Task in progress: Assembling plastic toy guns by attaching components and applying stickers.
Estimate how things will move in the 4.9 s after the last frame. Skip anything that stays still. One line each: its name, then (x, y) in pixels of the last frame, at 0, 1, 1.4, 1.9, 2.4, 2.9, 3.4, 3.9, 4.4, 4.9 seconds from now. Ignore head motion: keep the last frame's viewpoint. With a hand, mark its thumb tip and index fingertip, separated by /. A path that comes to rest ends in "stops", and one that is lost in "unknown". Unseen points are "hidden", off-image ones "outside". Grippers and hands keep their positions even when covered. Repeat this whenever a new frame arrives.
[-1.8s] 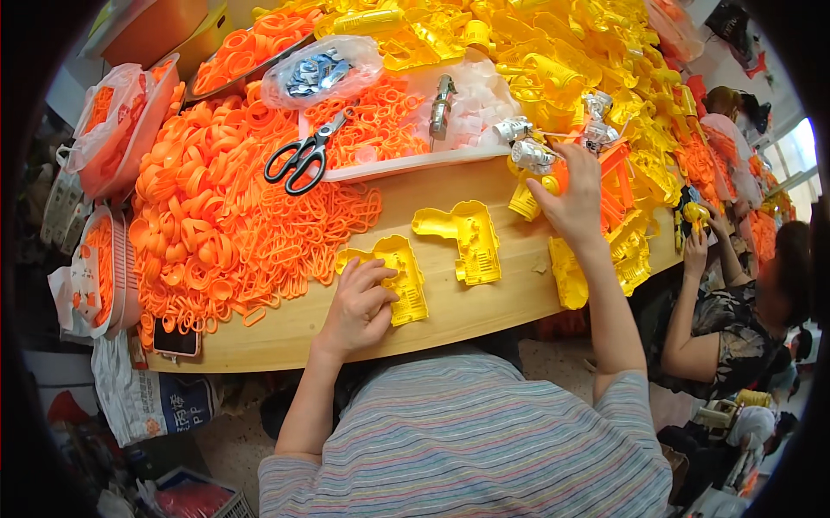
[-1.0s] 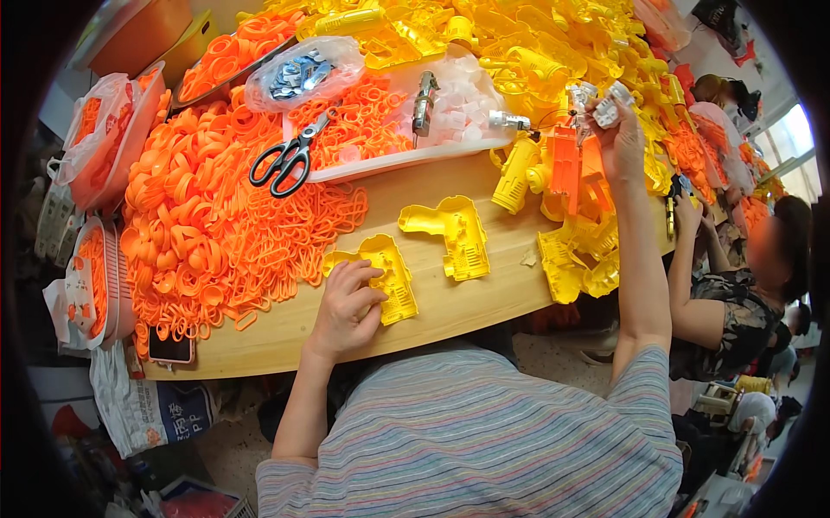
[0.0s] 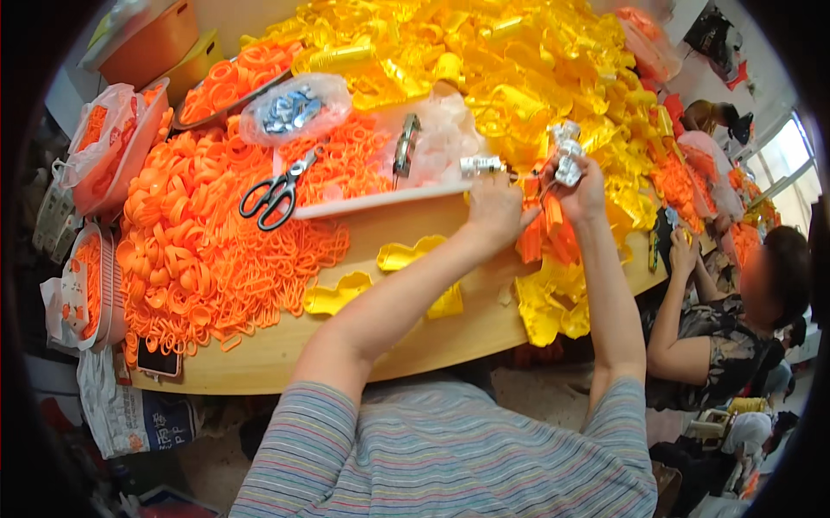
white motor mechanism with wires: (479, 166) hidden hidden (422, 312) (423, 305) (418, 324) (432, 322) (425, 343) (442, 312) (391, 310)
orange battery holder: (530, 233) (393, 176) (356, 271) (354, 338) (351, 319) (366, 334) (386, 337) (364, 348) (343, 359) (324, 368)
yellow toy gun shell half: (340, 294) (340, 294) (340, 294) (340, 294) (340, 294) (340, 294) (340, 294) (340, 294) (335, 301) (368, 318)
white motor mechanism with wires: (568, 164) (521, 176) (509, 177) stops
left hand: (531, 213)/(512, 199) (400, 124)/(418, 134) (384, 218)/(396, 221) (384, 297)/(396, 288) (368, 325)/(361, 308) (379, 335)/(377, 337) (399, 339)/(394, 340) (387, 326)/(391, 312) (413, 315)/(412, 310) (356, 308)/(352, 300)
right hand: (577, 156)/(560, 148) (512, 182)/(520, 160) (460, 256)/(467, 221) (409, 293)/(399, 274) (412, 291)/(420, 269) (400, 299)/(422, 288) (416, 292)/(418, 287) (411, 305)/(411, 309) (435, 270)/(425, 270) (366, 276)/(359, 277)

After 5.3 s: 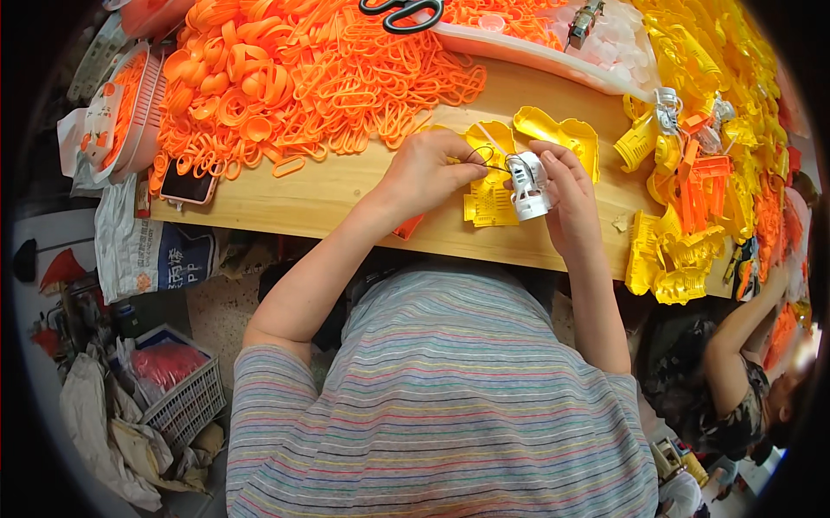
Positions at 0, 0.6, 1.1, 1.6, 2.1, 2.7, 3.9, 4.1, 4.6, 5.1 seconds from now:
white motor mechanism with wires: (528, 186) (526, 185) (524, 185) (530, 184) (510, 167) (434, 104) (455, 118) (426, 128) (223, 307) (205, 232)
orange battery holder: (409, 225) hidden hidden hidden hidden (423, 211) (427, 246) (404, 259) (349, 311) (311, 300)
yellow toy gun shell half: (488, 177) (488, 177) (488, 177) (488, 177) (488, 177) (498, 162) (516, 173) (493, 175) (256, 303) (270, 205)
left hand: (480, 174)/(475, 166) (473, 176)/(470, 168) (471, 181)/(470, 172) (482, 202)/(483, 180) (495, 185)/(505, 145) (452, 126)/(438, 110) (471, 145)/(451, 118) (440, 158)/(420, 130) (230, 308)/(242, 291) (222, 241)/(227, 231)
right hand: (545, 155)/(530, 146) (536, 162)/(527, 151) (531, 161)/(525, 152) (536, 166)/(533, 152) (506, 212)/(544, 142) (492, 220)/(555, 156) (479, 203)/(554, 158) (458, 207)/(531, 153) (278, 305)/(216, 294) (278, 248)/(243, 172)

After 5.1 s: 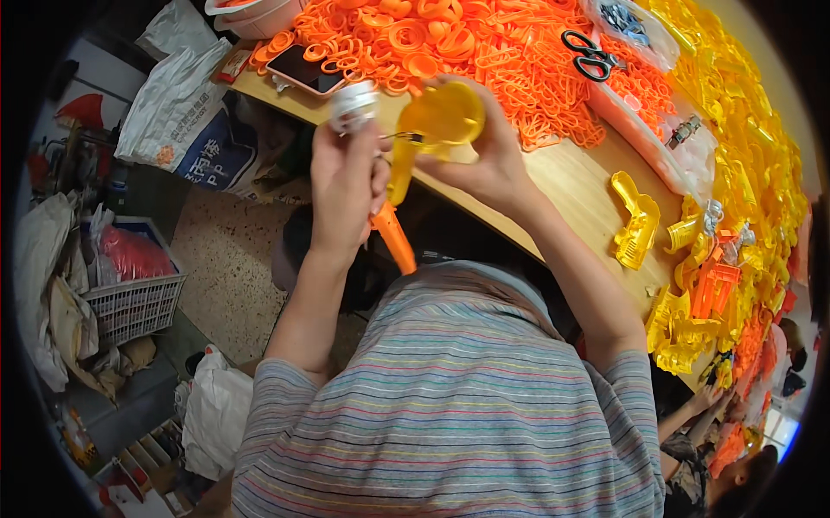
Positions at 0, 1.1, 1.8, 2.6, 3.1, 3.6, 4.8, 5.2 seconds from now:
white motor mechanism with wires: (353, 107) (597, 174) (592, 185) (592, 186) (598, 189) (606, 206) (587, 192) (583, 193)
orange battery holder: (393, 238) (496, 169) (503, 177) (505, 180) (509, 180) (519, 137) stops
yellow toy gun shell half: (434, 126) (563, 232) (592, 213) (597, 207) (600, 209) (552, 229) (569, 169) (572, 172)
left hand: (374, 124)/(369, 123) (595, 192)/(594, 163) (584, 201)/(589, 169) (581, 203)/(593, 171) (577, 202)/(593, 171) (593, 211)/(618, 177) (564, 200)/(575, 191) (572, 184)/(572, 175)
right hand: (420, 165)/(440, 83) (571, 206)/(599, 183) (572, 208)/(617, 178) (567, 212)/(622, 181) (574, 186)/(611, 185) (602, 214)/(627, 201) (577, 203)/(591, 200) (577, 204)/(592, 198)

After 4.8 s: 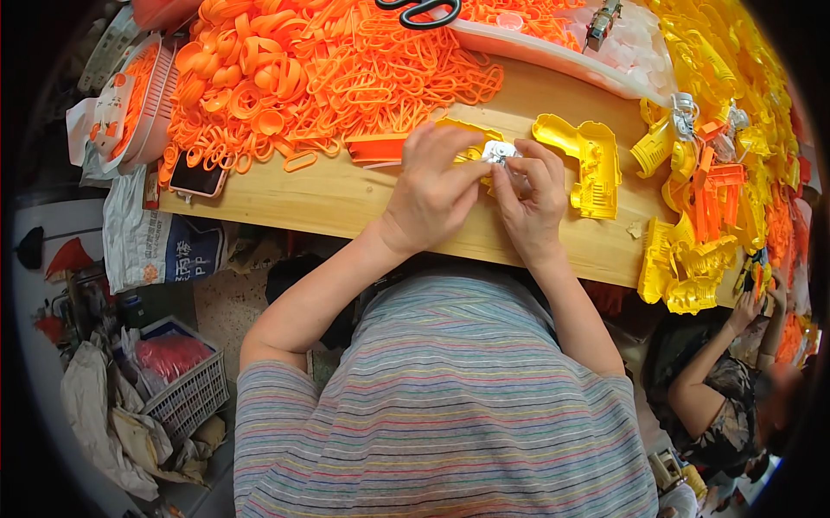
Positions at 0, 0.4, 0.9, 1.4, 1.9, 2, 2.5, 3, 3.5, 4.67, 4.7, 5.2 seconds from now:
orange battery holder: (380, 149) (380, 149) (380, 149) (380, 149) (380, 149) (380, 149) (383, 153) (379, 150) (432, 152) (471, 145) stops
yellow toy gun shell half: (469, 140) (475, 140) (465, 151) (464, 148) (489, 141) (490, 142) (502, 140) (498, 142) hidden (490, 137) stops
left hand: (474, 181)/(481, 166) (474, 159)/(469, 149) (492, 215)/(497, 201) (493, 223)/(488, 220) (478, 152)/(478, 144) (479, 153)/(476, 147) (489, 147)/(479, 144) (485, 148)/(478, 134) (432, 164)/(434, 122) (472, 158)/(471, 126) stops
right hand: (497, 172)/(511, 163) (498, 173)/(510, 161) (506, 171)/(516, 158) (501, 173)/(520, 160) (510, 172)/(526, 157) stops

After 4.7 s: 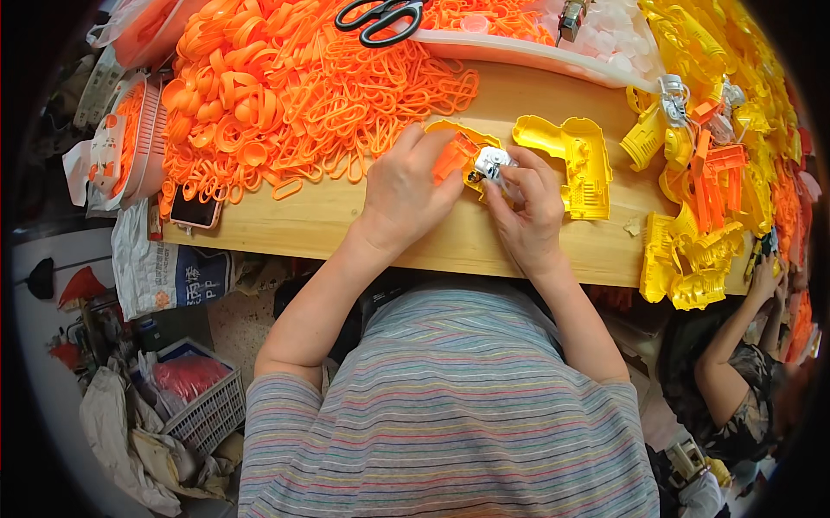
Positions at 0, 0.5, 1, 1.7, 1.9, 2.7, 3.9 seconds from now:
white motor mechanism with wires: (494, 164) (495, 161) (485, 153) (480, 150) (480, 152) (485, 146) (487, 141)
orange battery holder: (453, 157) (450, 154) (432, 173) stops
yellow toy gun shell half: (472, 145) (475, 141) (463, 147) (449, 138) (448, 140) (461, 130) (455, 129)
left hand: (453, 170)/(450, 137) (454, 165)/(449, 136) (449, 107)/(441, 86) (478, 6)/outside (480, 7)/outside (453, 165)/(440, 155) (467, 189)/(462, 184)
right hand: (493, 183)/(506, 170) (493, 180)/(506, 167) (485, 172)/(498, 155) (481, 171)/(497, 154) (482, 171)/(496, 156) (485, 165)/(499, 148) (489, 160)/(499, 144)

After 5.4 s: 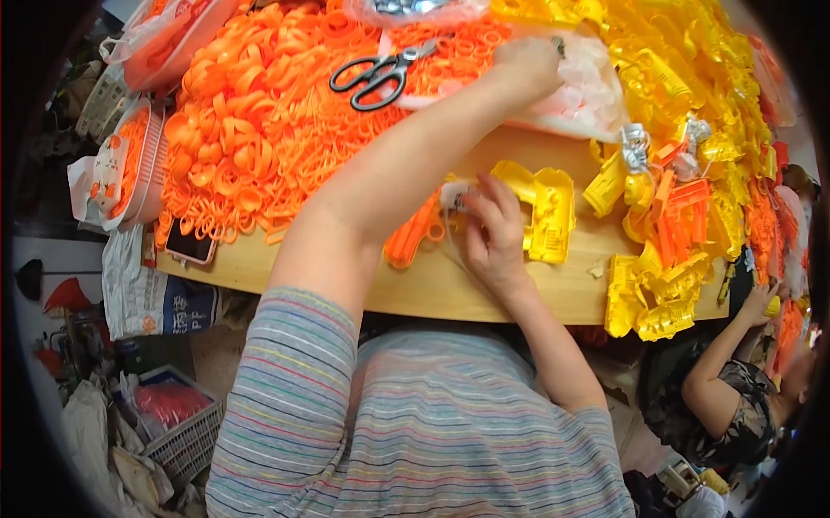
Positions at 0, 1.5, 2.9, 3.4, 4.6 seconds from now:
white motor mechanism with wires: (456, 197) (475, 194) (470, 195) (474, 196) (479, 181)
yellow toy gun shell half: (445, 192) (442, 208) (438, 202) (446, 215) (447, 175)
dark battery pack with prongs: (558, 49) (419, 134) (546, 87) stops
left hand: (560, 83)/(541, 60) (454, 135)/(419, 111) (564, 61)/(539, 44) (465, 146)/(462, 146) (393, 77)/(369, 63)
right hand: (477, 214)/(471, 196) (451, 246)/(466, 241) (443, 246)/(459, 242) (449, 248)/(460, 240) (464, 255)/(474, 250)

